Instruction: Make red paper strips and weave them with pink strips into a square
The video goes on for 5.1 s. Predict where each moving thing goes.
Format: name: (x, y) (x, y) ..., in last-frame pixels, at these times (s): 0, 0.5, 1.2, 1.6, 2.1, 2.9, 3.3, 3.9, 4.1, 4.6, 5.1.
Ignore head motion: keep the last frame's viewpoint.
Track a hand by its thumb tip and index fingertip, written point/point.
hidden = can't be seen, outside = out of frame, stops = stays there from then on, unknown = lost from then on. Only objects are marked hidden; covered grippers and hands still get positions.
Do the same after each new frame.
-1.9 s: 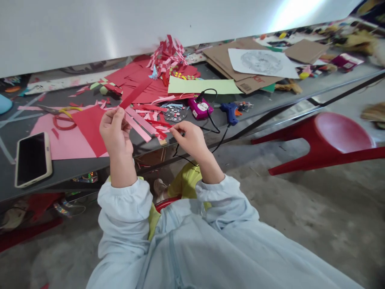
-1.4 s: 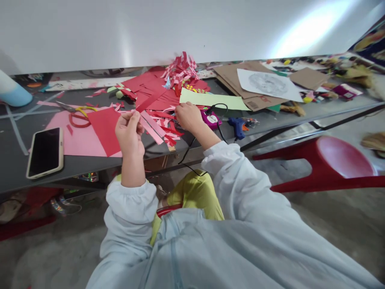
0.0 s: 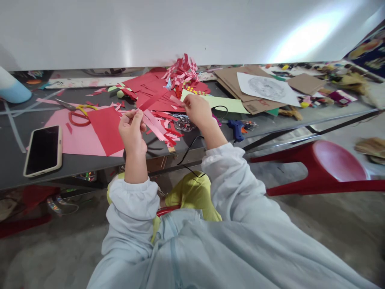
red paper strip with pink strips woven on: (145, 111) (168, 121) (185, 132) (185, 133) (188, 147) (192, 155) (193, 162) (193, 161) (191, 149) (188, 139) (190, 142)
folded pink paper strip: (182, 104) (207, 141) (235, 143) (232, 144) (228, 131) (216, 149) (222, 157) (220, 154) (227, 148) (253, 142) (255, 143)
left hand: (142, 108)/(136, 115) (166, 118)/(161, 117) (185, 131)/(181, 131) (186, 133)/(180, 132) (193, 148)/(187, 147) (192, 156)/(188, 153) (195, 164)/(188, 161) (193, 163)/(187, 158) (189, 149)/(185, 147) (186, 139)/(182, 138) (187, 142)/(183, 141)
right hand: (184, 105)/(182, 104) (207, 145)/(201, 140) (229, 151)/(224, 145) (224, 150)/(222, 145) (213, 141)/(210, 141) (199, 144)/(194, 146) (196, 151)/(191, 146) (198, 146)/(199, 148) (218, 138)/(217, 140) (259, 136)/(256, 139) (260, 138)/(258, 141)

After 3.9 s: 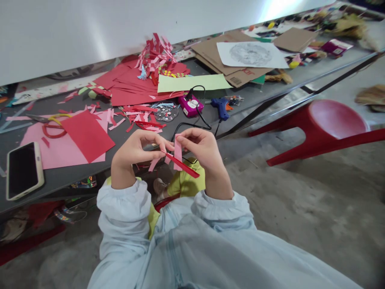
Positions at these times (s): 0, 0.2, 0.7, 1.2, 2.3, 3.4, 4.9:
red paper strip with pink strips woven on: (168, 157) (166, 144) (163, 133) (165, 137) (167, 140) stops
folded pink paper strip: (178, 151) (188, 140) (215, 129) (211, 131) (202, 135) (203, 135) (193, 138)
left hand: (168, 159)/(163, 155) (164, 144)/(160, 144) (161, 134)/(156, 134) (163, 137)/(158, 137) (164, 139)/(162, 139) (166, 141)/(163, 141) (164, 140)/(161, 138)
right hand: (175, 139)/(177, 140) (193, 126)/(194, 128) (229, 118)/(229, 121) (228, 121)/(228, 124) (215, 124)/(215, 127) (216, 123)/(217, 125) (200, 130)/(200, 132)

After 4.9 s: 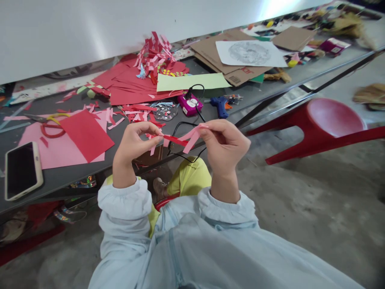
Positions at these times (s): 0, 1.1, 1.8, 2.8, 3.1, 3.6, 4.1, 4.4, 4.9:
red paper strip with pink strips woven on: (167, 138) (166, 135) (165, 132) (160, 125) (158, 124) (146, 133) (141, 134) (143, 133) (145, 134)
folded pink paper strip: (192, 137) (185, 136) (176, 139) (170, 136) (168, 133) (153, 146) (150, 144) (153, 144) (154, 144)
left hand: (163, 139)/(160, 137) (163, 136)/(159, 135) (162, 133)/(155, 132) (153, 124)/(146, 123) (153, 124)/(144, 124) (144, 134)/(138, 133) (137, 136)/(133, 134) (140, 136)/(134, 135) (144, 136)/(138, 136)
right hand: (199, 129)/(200, 130) (191, 126)/(191, 127) (178, 128)/(179, 130) (164, 138)/(164, 143) (166, 132)/(163, 136) (149, 138)/(155, 149) (144, 138)/(154, 146) (142, 137)/(152, 145) (145, 138)/(149, 143)

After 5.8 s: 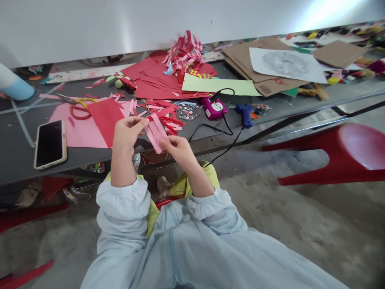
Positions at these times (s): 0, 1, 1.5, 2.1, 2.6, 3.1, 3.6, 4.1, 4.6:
red paper strip with pink strips woven on: (151, 123) (138, 130) stops
folded pink paper strip: (160, 128) (147, 136) stops
left hand: (149, 121)/(145, 123) (131, 127)/(129, 127) unknown
right hand: (158, 141)/(158, 147) (157, 159)/(156, 163) (157, 149)/(152, 141) (154, 152)/(148, 147) (154, 154)/(148, 150) stops

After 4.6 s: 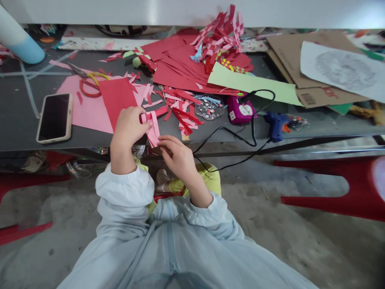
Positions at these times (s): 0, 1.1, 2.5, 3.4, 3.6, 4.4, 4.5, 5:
red paper strip with pink strips woven on: (150, 120) (168, 133) (147, 124) stops
folded pink paper strip: (156, 126) (163, 138) (154, 129) stops
folded red paper strip: (185, 118) (185, 118) (185, 118) (182, 118) (182, 117) (170, 128) (169, 131) (168, 136)
left hand: (149, 122)/(147, 117) (164, 139)/(172, 133) (137, 124)/(138, 118) (138, 112)/(143, 108) (141, 113)/(146, 109) (164, 124)/(162, 122) (163, 124)/(159, 125) (158, 141)/(152, 139)
right hand: (163, 149)/(156, 146) (166, 144)/(166, 146) (163, 143)/(157, 134) (185, 125)/(188, 123) (187, 123)/(187, 124) (178, 137)/(174, 135) (177, 137)/(172, 136) (177, 145)/(176, 146)

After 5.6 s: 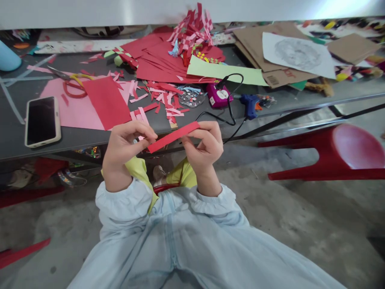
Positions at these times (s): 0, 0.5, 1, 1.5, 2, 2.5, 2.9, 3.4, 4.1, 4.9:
folded red paper strip: (173, 136) (155, 137) (138, 140) (142, 142) (154, 133) (153, 141) (149, 137) (147, 133) (142, 125) (142, 124)
left hand: (158, 140)/(152, 141) (144, 148)/(143, 145) (134, 147)/(136, 142) (136, 147)/(139, 142) (139, 149)/(138, 137) (137, 145)/(140, 137) (136, 141)/(142, 138) (131, 143)/(136, 129) (131, 141)/(142, 134) (132, 141)/(142, 135)
right hand: (183, 133)/(184, 137) (169, 138)/(168, 141) (153, 143)/(150, 143) (154, 144)/(150, 141) (160, 135)/(160, 133) (157, 135)/(158, 136) (153, 131)/(155, 133) (152, 128)/(151, 128) (149, 121)/(145, 121) (146, 115)/(145, 118)

